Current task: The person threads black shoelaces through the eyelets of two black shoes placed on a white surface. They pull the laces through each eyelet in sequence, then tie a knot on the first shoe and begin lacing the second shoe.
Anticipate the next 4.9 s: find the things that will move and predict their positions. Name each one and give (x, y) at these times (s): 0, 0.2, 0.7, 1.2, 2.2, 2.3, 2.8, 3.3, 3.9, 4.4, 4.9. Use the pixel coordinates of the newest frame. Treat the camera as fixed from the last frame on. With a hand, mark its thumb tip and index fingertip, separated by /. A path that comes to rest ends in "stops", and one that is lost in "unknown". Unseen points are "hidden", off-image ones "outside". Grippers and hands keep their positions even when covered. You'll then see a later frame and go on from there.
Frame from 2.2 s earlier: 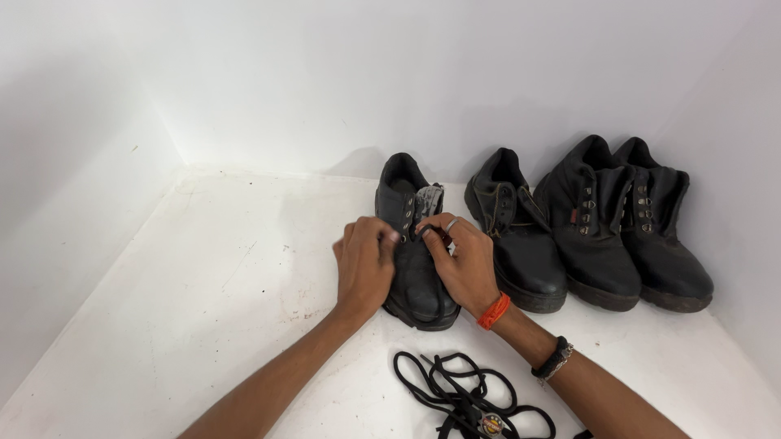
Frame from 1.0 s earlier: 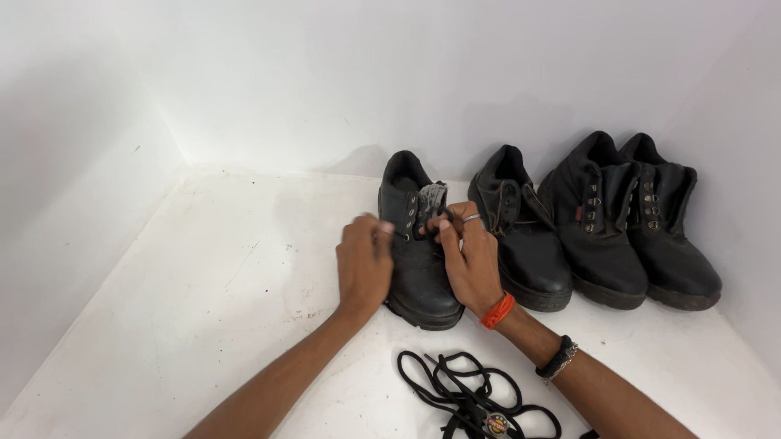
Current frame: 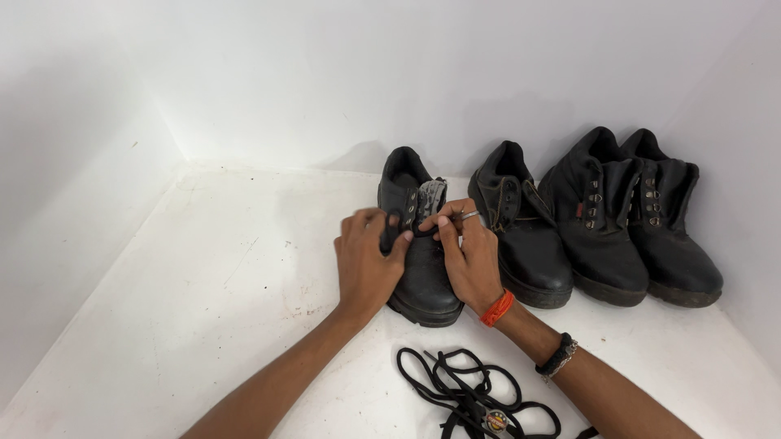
black shoe with grey tongue: (417, 241) (417, 242) (417, 241) (416, 241) (412, 241) (412, 241) (412, 241) (409, 239) (346, 206) (312, 196) (311, 195)
black round shoelace: (393, 232) (392, 232) (381, 225) (362, 222) (379, 308) (385, 320) (376, 346) (358, 359) stops
left hand: (404, 231)/(391, 222) (410, 234)/(396, 227) (392, 221)/(388, 223) (355, 213)/(369, 225) (389, 297)/(376, 296) (396, 311)/(383, 306) (410, 309)/(404, 292) (373, 287)/(371, 280) (376, 268)/(374, 247) (317, 242)/(316, 203) (307, 238)/(299, 232)
right hand: (442, 217)/(440, 218) (440, 219)/(434, 220) (437, 220)/(428, 221) (436, 221)/(427, 221) (483, 322)/(469, 298) (475, 329)/(492, 341) (474, 317)/(465, 291) (428, 325)/(426, 252) (385, 278)/(374, 239) (346, 272)/(339, 256) (351, 238)/(336, 229)

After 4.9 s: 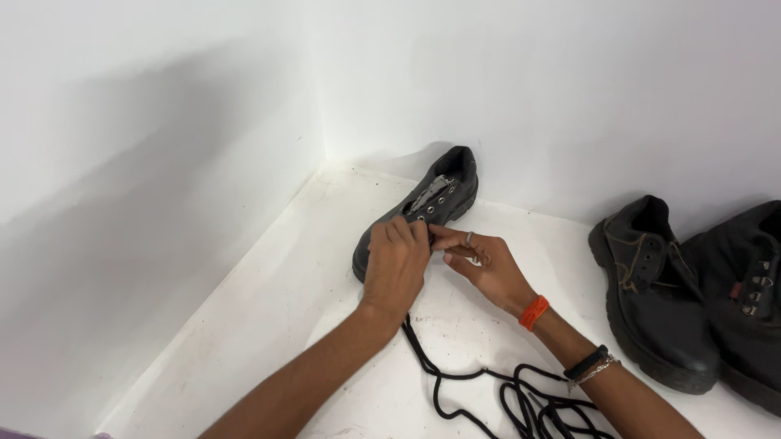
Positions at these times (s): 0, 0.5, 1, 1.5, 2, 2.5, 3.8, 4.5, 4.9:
black shoe with grey tongue: (421, 210) (410, 204) (390, 198) (540, 220) stops
black shoe with yellow stitching: (655, 293) (655, 293) (655, 293) (655, 293) (603, 265) (483, 229) (568, 241) stops
black boot with red tag: (744, 302) (744, 302) (744, 302) (744, 302) (744, 302) (744, 302) (674, 246) (670, 224) outside
left hand: (403, 249)/(398, 242) (409, 256)/(391, 201) (393, 244)/(387, 188) (457, 333)/(455, 302) (484, 340)/(488, 310) (455, 308)/(463, 261) (433, 315)/(435, 293) (582, 332)/(578, 285) (679, 332)/(690, 290)
right hand: (444, 257)/(432, 246) (424, 253)/(417, 230) (412, 266)/(407, 225) (563, 290)/(574, 253) (576, 308)/(605, 280) (459, 288)/(475, 247) (631, 305)/(676, 263) (569, 306)/(570, 254) (685, 311)/(689, 272)

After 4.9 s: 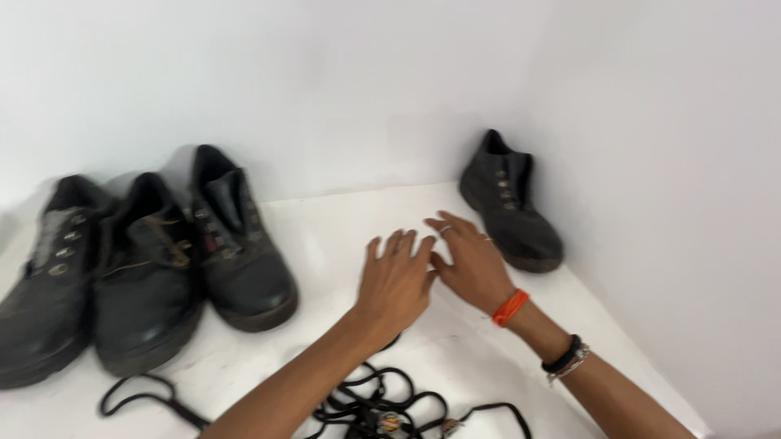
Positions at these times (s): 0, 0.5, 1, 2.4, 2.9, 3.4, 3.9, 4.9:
black ankle boot: (509, 204) (464, 194) (429, 217) stops
tangle of black shoelaces: (376, 405) (376, 405) (376, 405) (376, 405) (500, 379) (500, 362) (498, 348) (486, 347)
left hand: (429, 276)/(429, 238) (451, 258)/(440, 225) (418, 266)/(409, 233) (470, 338)/(481, 332) (480, 410)/(486, 388) (474, 353)/(470, 343) (477, 346)/(463, 347) (441, 332)/(470, 304)
right hand: (432, 256)/(429, 222) (469, 244)/(495, 208) (427, 286)/(458, 238) (474, 325)/(466, 317) (471, 319)/(464, 313) (485, 355)/(481, 327) (501, 314)/(495, 311) (498, 308)/(490, 310)

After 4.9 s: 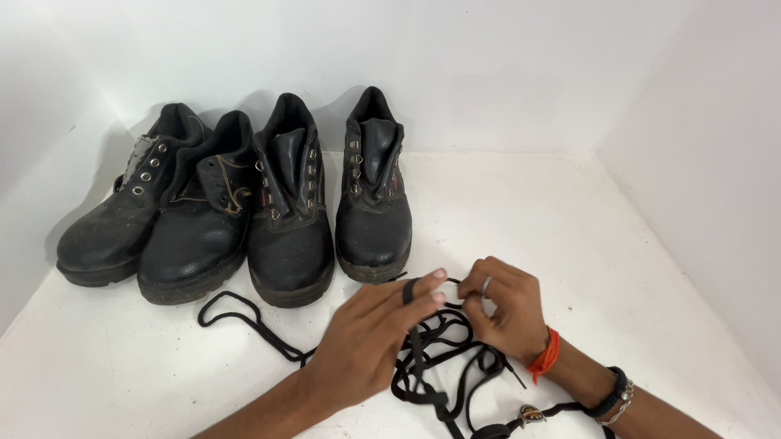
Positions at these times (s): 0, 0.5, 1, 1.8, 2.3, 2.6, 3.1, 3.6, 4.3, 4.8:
black ankle boot: (373, 188) (373, 188) (373, 188) (373, 188) (373, 188) (373, 188) (373, 188) (373, 188) (371, 185) (427, 219)
tangle of black shoelaces: (442, 351) (444, 347) (454, 345) (457, 335) (455, 335) (459, 334) (464, 338) (455, 337) (450, 335) (450, 355)
left hand: (403, 321)/(434, 294) (421, 318)/(426, 317) (441, 312)/(433, 304) (420, 287)/(429, 308) (427, 314)/(429, 287) (430, 299)/(434, 284) (443, 334)/(441, 330) (432, 299)/(438, 290) (395, 240)/(383, 195) (414, 241)/(408, 204)
right hand: (475, 291)/(466, 293) (451, 309)/(456, 292) (469, 305)/(479, 312) (493, 262)/(492, 286) (477, 288)/(484, 303) (498, 283)/(487, 262) (483, 288)/(444, 292) (463, 281)/(454, 285) (466, 252)/(463, 252) (435, 209)/(431, 200)

